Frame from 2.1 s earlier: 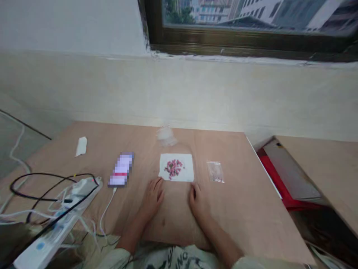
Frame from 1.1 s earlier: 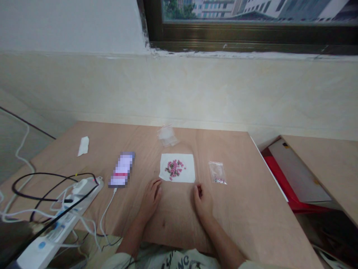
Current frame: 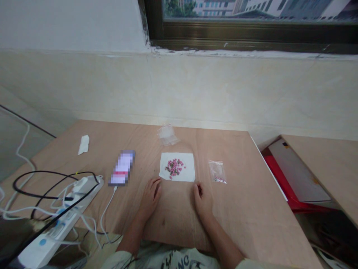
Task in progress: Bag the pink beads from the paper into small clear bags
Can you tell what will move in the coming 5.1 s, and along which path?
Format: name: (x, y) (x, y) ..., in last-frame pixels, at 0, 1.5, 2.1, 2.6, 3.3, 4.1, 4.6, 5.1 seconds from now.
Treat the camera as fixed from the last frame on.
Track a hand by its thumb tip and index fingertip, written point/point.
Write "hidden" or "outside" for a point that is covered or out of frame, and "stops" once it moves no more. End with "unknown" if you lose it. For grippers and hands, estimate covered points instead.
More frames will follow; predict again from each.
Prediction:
small clear zip bag: hidden (164, 131) (169, 177) (165, 186) (161, 182) (159, 187) (156, 187) (162, 185)
left hand: (160, 187)/(163, 181) (156, 189)/(160, 184) (160, 179)/(163, 177) (158, 188)/(159, 186) (161, 191)/(165, 193) (161, 192)/(162, 195) (154, 193)/(159, 176) (163, 197)/(167, 175)
right hand: (196, 186)/(194, 188) (168, 134)/(165, 135) (178, 176)/(178, 177) (174, 181)/(174, 180) (163, 186)/(163, 193) (160, 190)/(160, 192) (162, 192)/(162, 195) (170, 180)/(170, 185)

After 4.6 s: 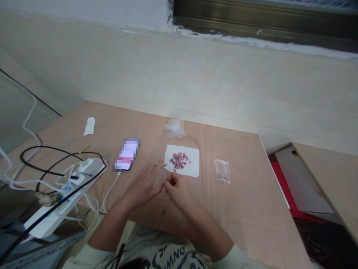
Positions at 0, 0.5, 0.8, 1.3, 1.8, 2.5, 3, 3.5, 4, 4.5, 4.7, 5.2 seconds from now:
small clear zip bag: (162, 178) (168, 177) (165, 169) (169, 166) (168, 165) (169, 164) (173, 165) (171, 165) (169, 164) (169, 165) (167, 165) (169, 172)
left hand: (159, 183)/(166, 167) (169, 188)/(175, 167) (168, 176)/(170, 160) (173, 172)/(173, 159) (170, 173)/(170, 159) (173, 171)/(171, 158) (175, 172)/(174, 159) (174, 171)/(173, 160) (171, 173)/(170, 160) (169, 171)/(169, 158) (169, 172)/(168, 160) (174, 178)/(173, 164)
right hand: (167, 183)/(167, 186) (176, 173)/(176, 178) (190, 162)/(191, 161) (176, 163)/(175, 162) (188, 160)/(185, 159) (188, 158)/(187, 156) (181, 161)/(179, 160) (183, 163)/(182, 163) (193, 165)/(191, 163) (238, 196)/(244, 189) (249, 216)/(260, 210) (251, 225)/(257, 232)

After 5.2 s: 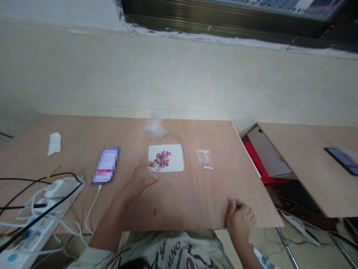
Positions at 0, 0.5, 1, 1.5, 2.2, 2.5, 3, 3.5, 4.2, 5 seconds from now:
small clear zip bag: (153, 173) (154, 174) (155, 163) (153, 162) (154, 161) (152, 164) stops
left hand: (158, 178)/(155, 164) (159, 181)/(156, 165) (160, 169)/(157, 156) (158, 167)/(156, 154) (150, 162)/(142, 152) (146, 163)/(148, 161) (143, 160)/(146, 158) (146, 162)/(149, 159) (142, 164)/(145, 162) (143, 163)/(145, 160)
right hand: (232, 201)/(239, 205) (211, 190)/(211, 193) (174, 156)/(172, 157) (174, 159)/(173, 159) (161, 159)/(160, 162) (163, 159)/(161, 159) (170, 160)/(167, 160) (169, 155)/(169, 155) (171, 155)/(170, 154) (168, 153)/(166, 153)

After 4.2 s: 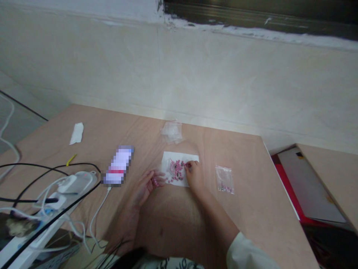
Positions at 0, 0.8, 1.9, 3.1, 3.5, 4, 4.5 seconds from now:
small clear zip bag: (164, 176) (164, 174) (166, 174) (176, 182) (176, 183) (177, 185) (182, 184)
left hand: (155, 173)/(158, 171) (156, 172)/(158, 169) (160, 171)/(162, 168) (167, 181)/(168, 180) (172, 181)/(174, 181) (173, 181)/(174, 182) (173, 182)/(175, 185)
right hand: (187, 166)/(185, 165) (184, 165)/(181, 164) (174, 166)/(173, 168) (185, 176)/(186, 180) (181, 179)/(180, 181) (180, 179)/(180, 182) (189, 182)/(192, 186)

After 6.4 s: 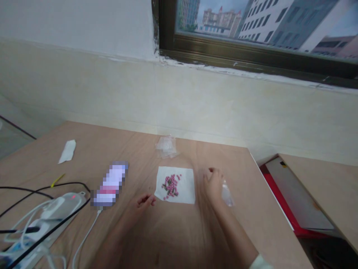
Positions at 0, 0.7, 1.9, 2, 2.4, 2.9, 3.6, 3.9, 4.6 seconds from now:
small clear zip bag: hidden (171, 148) (161, 197) (160, 197) (160, 201) (157, 201) (160, 187) stops
left hand: (153, 197)/(153, 205) (144, 187)/(147, 188) (161, 205)/(158, 210) (161, 206)/(158, 211) (153, 210)/(161, 194) (161, 210)/(162, 190) (161, 192)/(160, 180) (159, 194)/(158, 181) (161, 195)/(160, 183)
right hand: (207, 174)/(209, 170) (181, 151)/(177, 151) (164, 202)/(165, 207) (162, 201)/(162, 208) (163, 210)/(161, 217) (169, 191)/(168, 200) (169, 180)/(169, 181) (179, 180)/(180, 179) (177, 178)/(176, 176)

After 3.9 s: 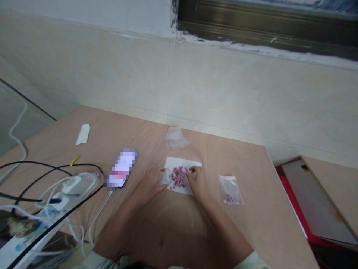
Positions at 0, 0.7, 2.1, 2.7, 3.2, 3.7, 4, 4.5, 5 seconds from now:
small clear zip bag: (165, 178) (167, 179) (166, 179) (168, 180) (164, 185) (168, 185) (166, 184) (169, 188) (169, 187)
left hand: (166, 184)/(166, 171) (168, 185)/(167, 174) (166, 185)/(166, 173) (169, 186)/(168, 174) (166, 192)/(164, 179) (168, 192)/(168, 179) (167, 192)/(167, 179) (171, 194)/(169, 181) (174, 194)/(169, 178)
right hand: (187, 172)/(188, 171) (185, 170)/(184, 168) (186, 177)/(185, 177) (178, 179)/(177, 178) (187, 187)/(185, 187) (182, 183)/(181, 183) (185, 187)/(184, 186) (182, 187)/(180, 187) (178, 192)/(176, 193)

